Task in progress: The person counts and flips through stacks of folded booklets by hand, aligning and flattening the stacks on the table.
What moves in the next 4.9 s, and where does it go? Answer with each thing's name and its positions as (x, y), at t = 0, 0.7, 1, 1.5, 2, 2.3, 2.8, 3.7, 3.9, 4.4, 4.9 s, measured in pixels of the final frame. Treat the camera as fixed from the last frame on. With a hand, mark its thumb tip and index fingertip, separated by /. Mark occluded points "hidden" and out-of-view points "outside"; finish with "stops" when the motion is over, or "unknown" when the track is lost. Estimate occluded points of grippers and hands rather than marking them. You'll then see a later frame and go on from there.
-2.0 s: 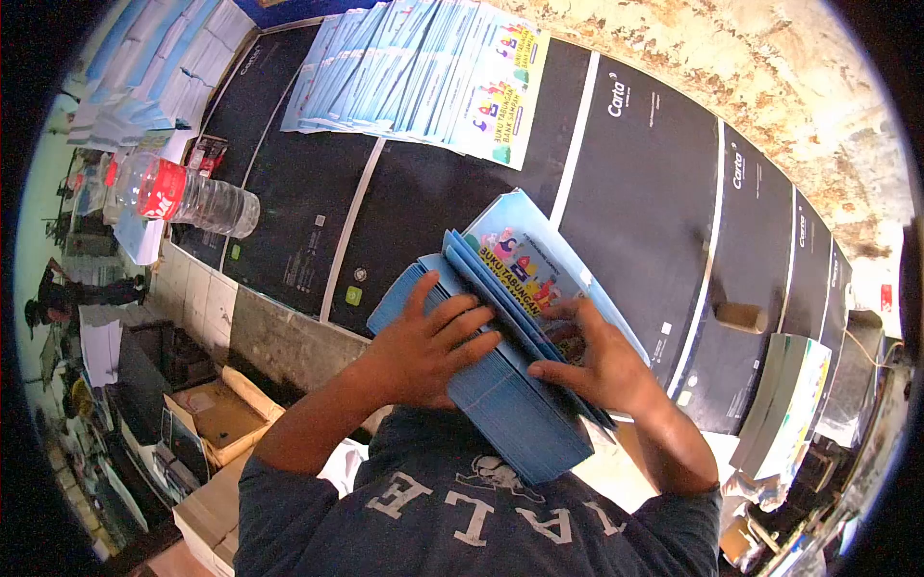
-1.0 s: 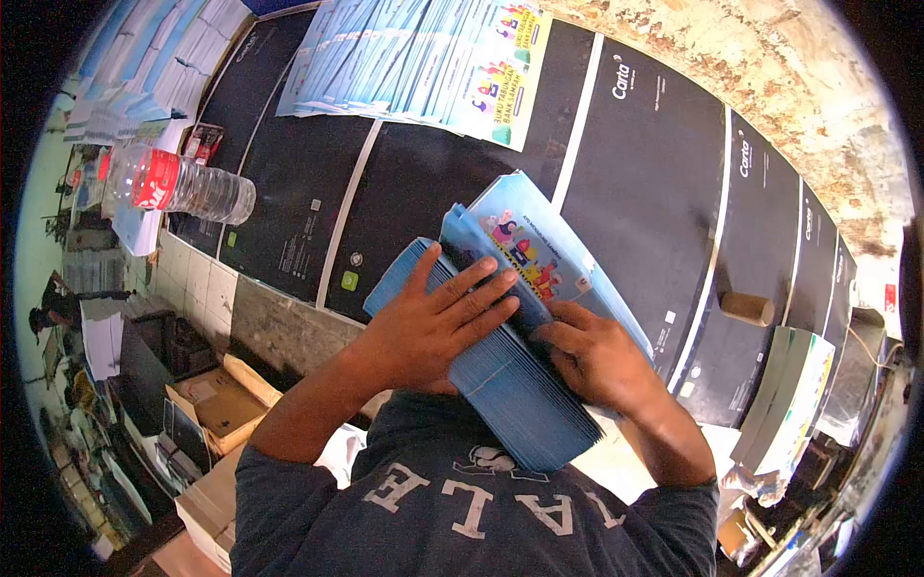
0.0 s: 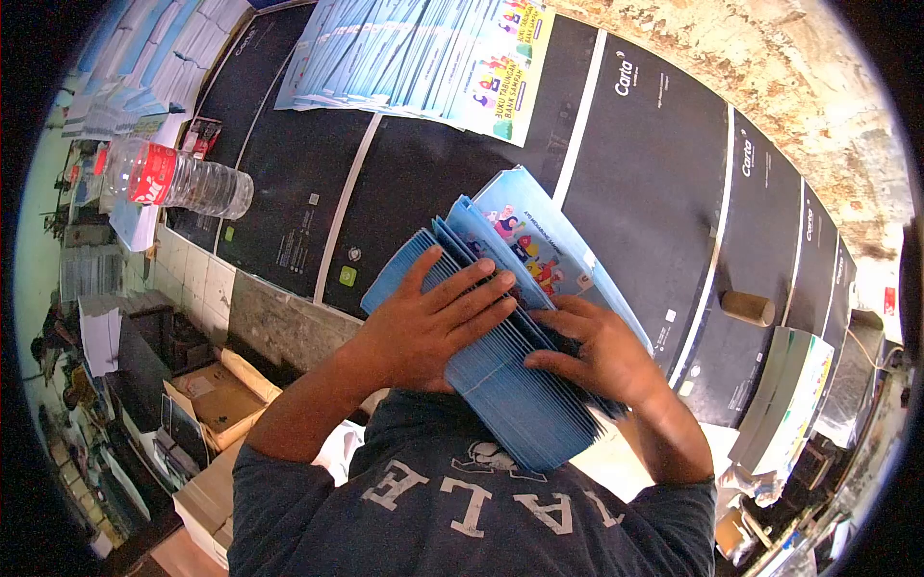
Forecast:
left hand: (461, 390)/(507, 306) (464, 388)/(492, 297) (464, 389)/(492, 298) (472, 384)/(497, 294) (468, 384)/(499, 295) (471, 383)/(500, 294) (461, 378)/(487, 292) stops
right hand: (532, 356)/(536, 317) (532, 353)/(529, 319) (531, 357)/(530, 321) (531, 355)/(528, 312) (522, 370)/(522, 320) (525, 371)/(525, 320) (526, 368)/(528, 326) (529, 355)/(528, 319) (529, 361)/(526, 318) (525, 365)/(524, 325) (519, 375)/(524, 324)

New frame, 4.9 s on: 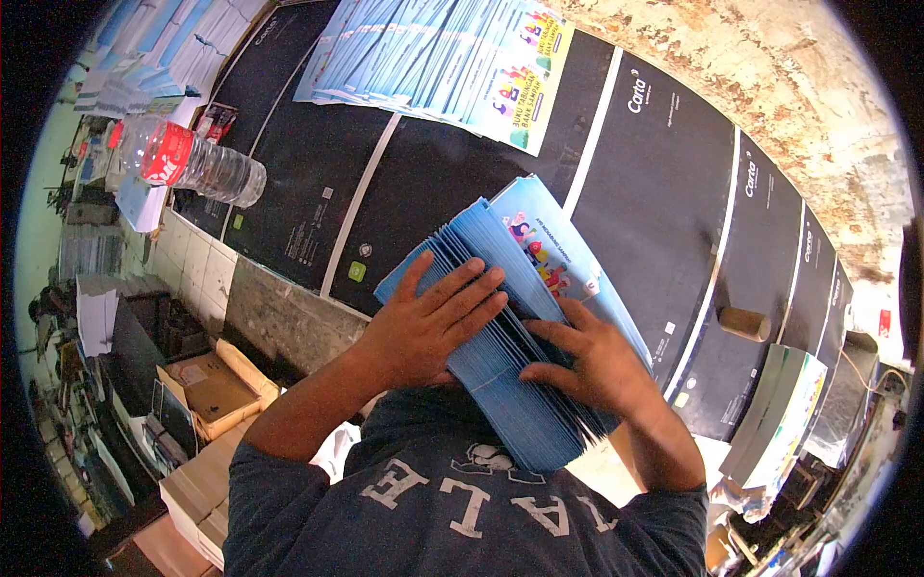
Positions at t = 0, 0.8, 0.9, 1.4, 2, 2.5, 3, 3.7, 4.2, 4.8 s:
stack of folded blue booklets: (502, 353) (523, 324) (519, 318) (559, 304) (655, 323) (626, 339) (584, 342) (551, 346) (574, 297) (560, 326)
thin bundle of folded booklets: hidden hidden hidden (512, 369) (568, 47) (575, 90) stops
left hand: (469, 375)/(500, 298) (464, 362)/(493, 313) (458, 350)/(480, 319) (477, 333)/(484, 323) (554, 34)/(508, 52) (647, 320)/(632, 160) (524, 361)/(540, 282) (435, 333)/(461, 270) (484, 267)/(477, 219) (459, 345)/(450, 261)
right hand: (526, 375)/(532, 327) (567, 333)/(618, 252) (560, 328)/(608, 257) (594, 367)/(634, 303) (645, 371)/(702, 316) (635, 390)/(661, 330) (618, 398)/(663, 323) (631, 414)/(660, 354) (639, 346)/(683, 319) (612, 406)/(656, 347)

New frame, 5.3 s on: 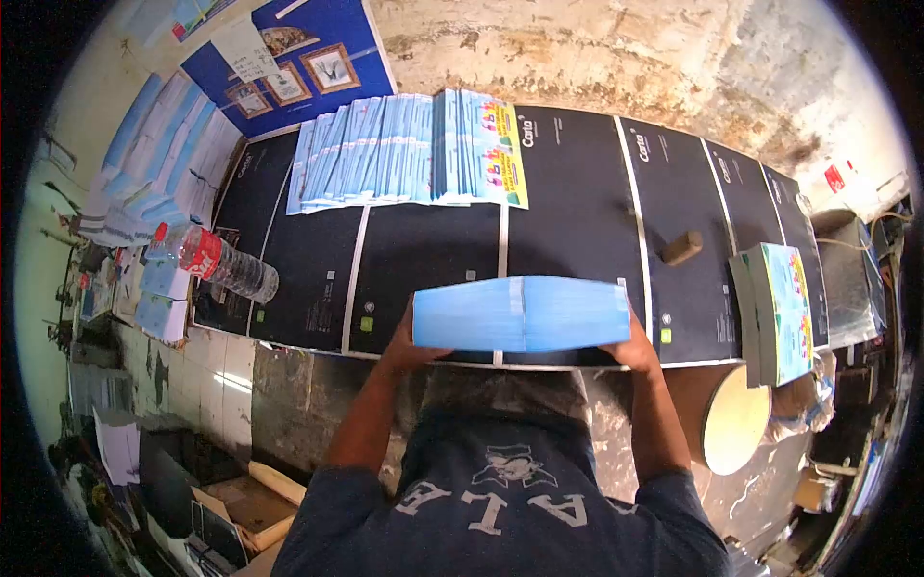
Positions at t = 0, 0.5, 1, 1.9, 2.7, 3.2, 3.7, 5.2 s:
stack of folded blue booklets: (520, 313) (525, 323) (516, 317) (496, 309) (462, 319) (449, 300) (455, 310) (482, 295)
left hand: (449, 354)/(433, 295) (452, 343)/(447, 309) (453, 329)/(444, 307) (447, 309)/(429, 276) (420, 257)/(409, 242) (423, 251)/(413, 249) (396, 246)/(392, 246) (447, 310)/(474, 279)
right hand: (589, 342)/(596, 296) (558, 282)/(568, 222) (539, 347)/(533, 285) (549, 340)/(561, 290) (395, 249)/(396, 207) (451, 311)/(464, 256) (488, 336)/(506, 298) (496, 299)/(505, 264)

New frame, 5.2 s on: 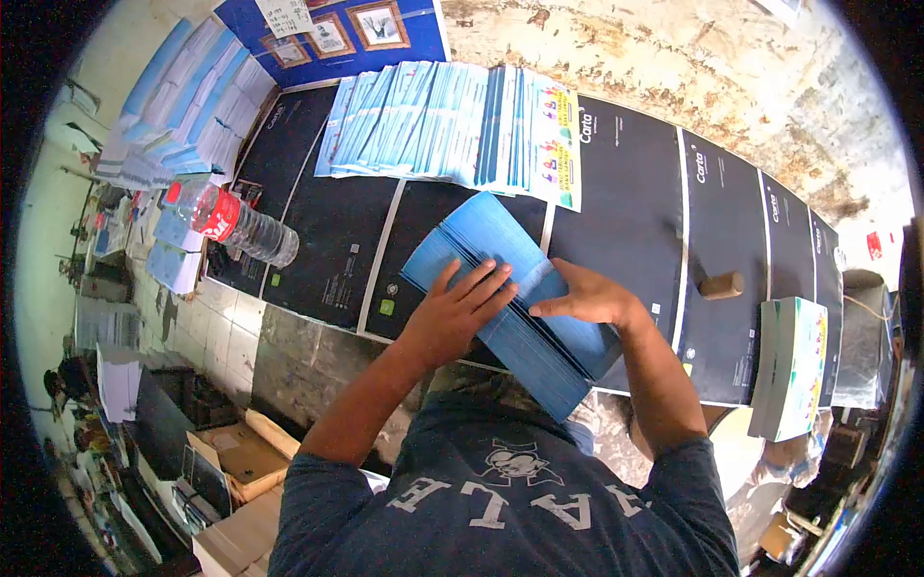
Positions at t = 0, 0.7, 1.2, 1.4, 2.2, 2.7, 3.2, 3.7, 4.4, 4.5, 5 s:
stack of folded blue booklets: (517, 306) (523, 293) (520, 284) (511, 290) (510, 282) (511, 282) (517, 280) (519, 275) (347, 286) (350, 288) (349, 279)
left hand: (477, 314)/(511, 288) (488, 330)/(484, 315) (497, 287)/(497, 300) (463, 264)/(493, 287) (494, 322)/(503, 278) (436, 314)/(413, 260) (413, 283)/(404, 253) (435, 304)/(414, 268) (322, 351)/(316, 348) (327, 349)/(323, 347) (310, 347)/(325, 339)
right hand: (532, 315)/(545, 273) (562, 296)/(578, 260) (527, 295)/(532, 281) (513, 294)/(523, 283) (568, 336)/(596, 285) (569, 330)/(610, 285) (601, 331)/(603, 296) (586, 323)/(600, 293) (330, 222)/(335, 194) (337, 222)/(340, 184) (502, 205)/(508, 172)

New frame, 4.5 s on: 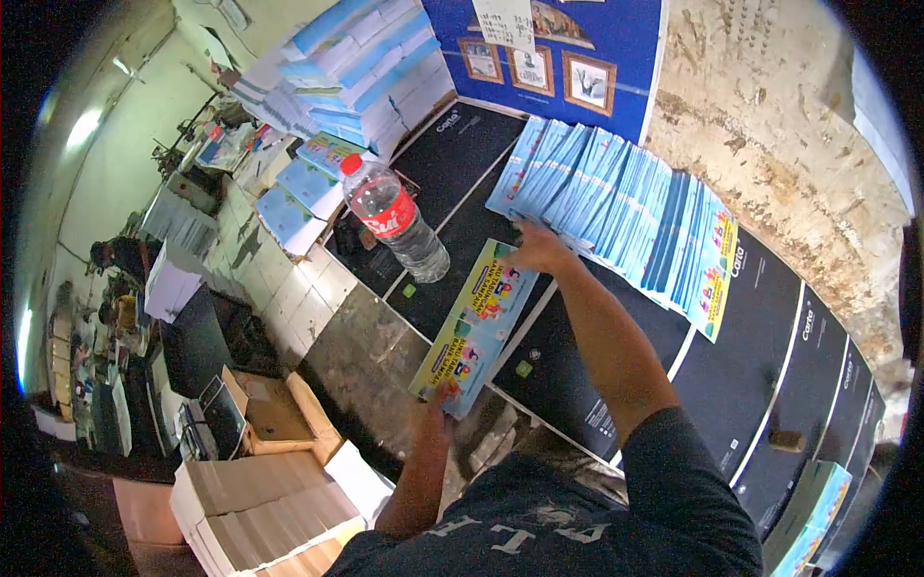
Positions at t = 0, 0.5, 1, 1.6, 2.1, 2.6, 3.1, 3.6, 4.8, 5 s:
stack of folded blue booklets: (476, 326) (478, 317) (460, 297) stops
thick stack of folded blue booklets: (638, 213) (638, 213) (638, 213) (674, 226) (695, 232) (697, 413) (693, 417) (691, 415) (690, 404) (691, 401)
left hand: (447, 384)/(439, 377) (429, 374)/(441, 368) (607, 249)/(578, 224) (677, 217)/(636, 181) (695, 239)/(684, 200) (662, 431)/(725, 376) (661, 451)/(711, 391) (672, 434)/(694, 399) (635, 412)/(644, 330) (644, 387)/(648, 339)
right hand: (505, 268)/(516, 230) (670, 324)/(684, 296) (718, 266)/(732, 267) (698, 255)/(711, 249) (701, 265)/(700, 253) (641, 522)/(660, 483) (684, 445)/(737, 392) (689, 455)/(719, 422) (697, 474)/(744, 433) (717, 454)/(743, 418)

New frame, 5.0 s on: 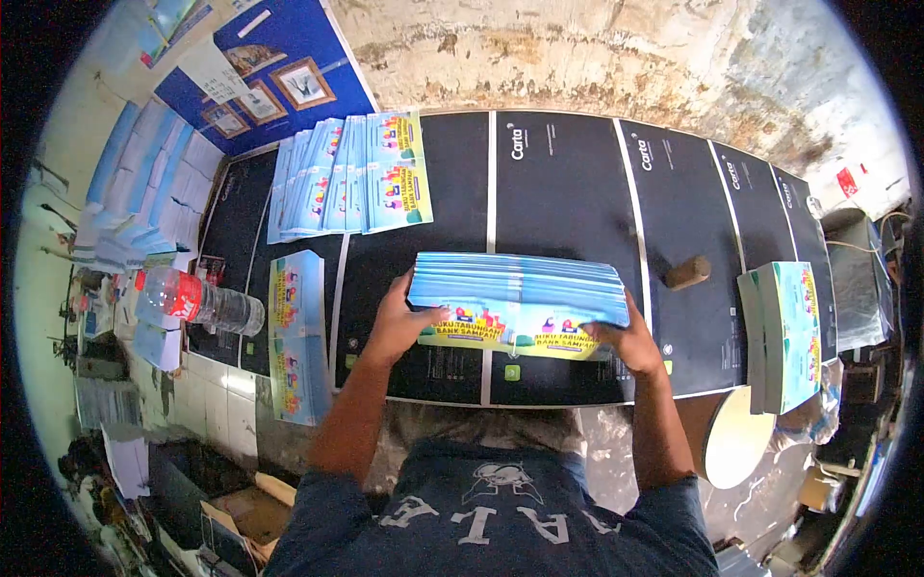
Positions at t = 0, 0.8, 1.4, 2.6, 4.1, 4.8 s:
thick stack of folded blue booklets: (517, 301) (511, 305) (509, 319) (495, 350) (471, 348) (459, 355)
left hand: (448, 318)/(431, 271) (445, 338)/(412, 275) (439, 363)/(411, 299) (477, 388)/(487, 307) (399, 337)/(421, 281) (431, 386)/(452, 316)
right hand: (583, 338)/(602, 283) (584, 337)/(605, 293) (583, 374)/(603, 306) (547, 406)/(589, 332) (541, 414)/(561, 364) (508, 357)/(492, 320)

